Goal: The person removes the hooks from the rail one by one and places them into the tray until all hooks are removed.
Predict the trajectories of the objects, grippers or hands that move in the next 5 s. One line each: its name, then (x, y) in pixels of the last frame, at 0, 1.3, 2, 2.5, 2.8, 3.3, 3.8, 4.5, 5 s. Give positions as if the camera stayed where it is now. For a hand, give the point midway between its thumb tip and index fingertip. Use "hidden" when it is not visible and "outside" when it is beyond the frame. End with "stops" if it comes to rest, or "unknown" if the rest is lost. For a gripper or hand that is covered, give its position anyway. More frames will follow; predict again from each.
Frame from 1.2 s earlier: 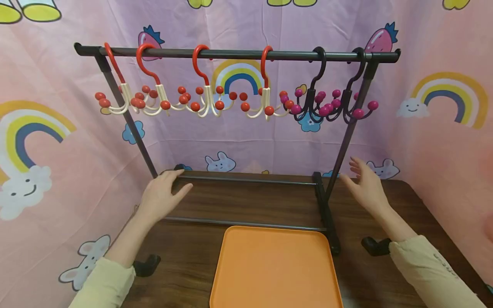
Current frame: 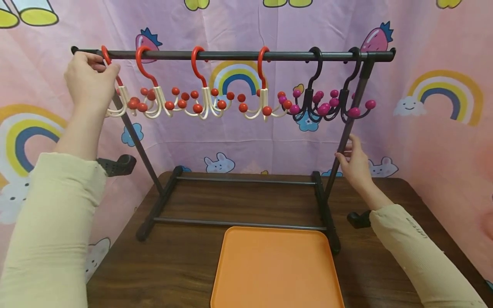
red and cream multi-prong hook: (122, 93) (113, 82) (110, 103) (136, 139) (152, 156) (191, 179) (230, 192) (277, 220) (299, 240)
left hand: (102, 59) (82, 39) (77, 66) (110, 112) (132, 134) (175, 159) (218, 175) (269, 207) (293, 228)

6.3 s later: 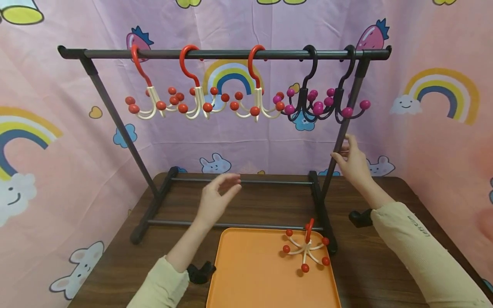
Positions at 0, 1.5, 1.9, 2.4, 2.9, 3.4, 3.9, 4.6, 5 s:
red and cream multi-prong hook: (153, 94) (152, 94) (148, 89) (133, 85) (140, 115) (175, 157) (203, 184) (244, 218) (262, 238)
left hand: (233, 181) (141, 64) (133, 59) (116, 53) (124, 87) (162, 138) (193, 168) (238, 207) (258, 226)

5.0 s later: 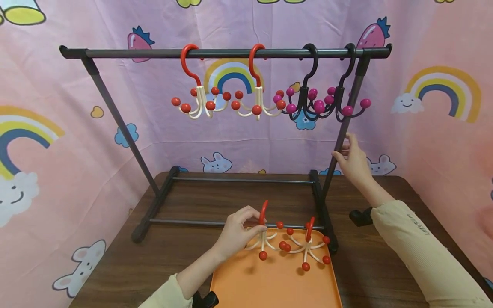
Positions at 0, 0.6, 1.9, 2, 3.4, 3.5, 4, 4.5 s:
red and cream multi-prong hook: (263, 236) (280, 247) stops
left hand: (258, 225) (276, 242) (237, 192) (231, 184) (179, 63) (179, 63) (183, 61) (181, 57)

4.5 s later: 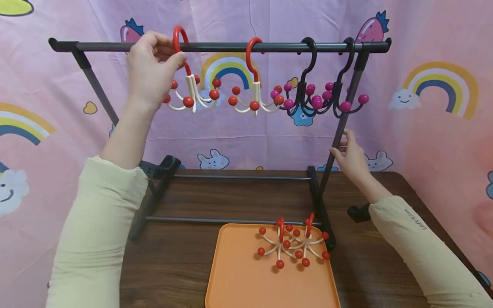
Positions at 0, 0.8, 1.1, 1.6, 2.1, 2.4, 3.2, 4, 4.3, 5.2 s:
red and cream multi-prong hook: (191, 84) (205, 134) (211, 152) (228, 184) (239, 211) (245, 226) (252, 240) stops
left hand: (176, 50) (190, 108) (198, 130) (216, 168) (228, 197) (235, 213) (241, 234) (232, 190) (225, 149) (241, 62)

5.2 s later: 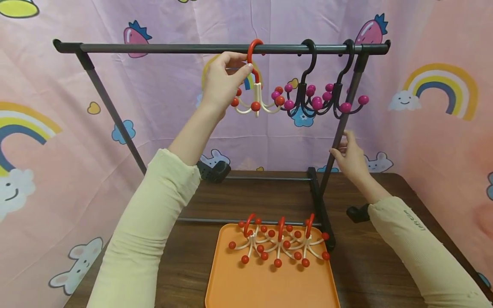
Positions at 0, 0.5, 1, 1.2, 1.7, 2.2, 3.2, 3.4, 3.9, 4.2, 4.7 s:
red and cream multi-prong hook: (257, 91) (257, 91) (250, 78) (251, 82) (255, 108) (267, 140) (307, 230) (313, 244) (326, 268) (325, 272) (319, 277)
left hand: (242, 63) (249, 65) (241, 50) (241, 53) (244, 81) (254, 116) (304, 213) (311, 225) (326, 259) (323, 264) (317, 271)

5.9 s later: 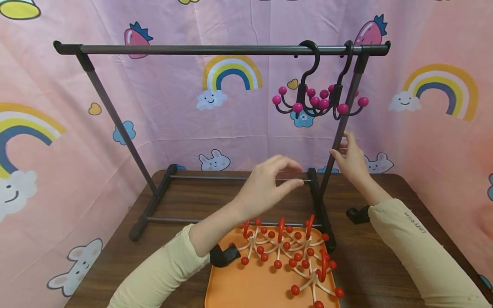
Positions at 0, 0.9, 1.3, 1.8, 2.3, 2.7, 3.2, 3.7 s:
black and magenta multi-prong hook: (301, 92) (301, 92) (301, 92) (300, 91) (293, 80) (286, 91) (267, 129) hidden
left hand: (294, 176) (298, 77) (308, 69) (298, 69) (289, 56) (279, 65) (259, 109) unknown

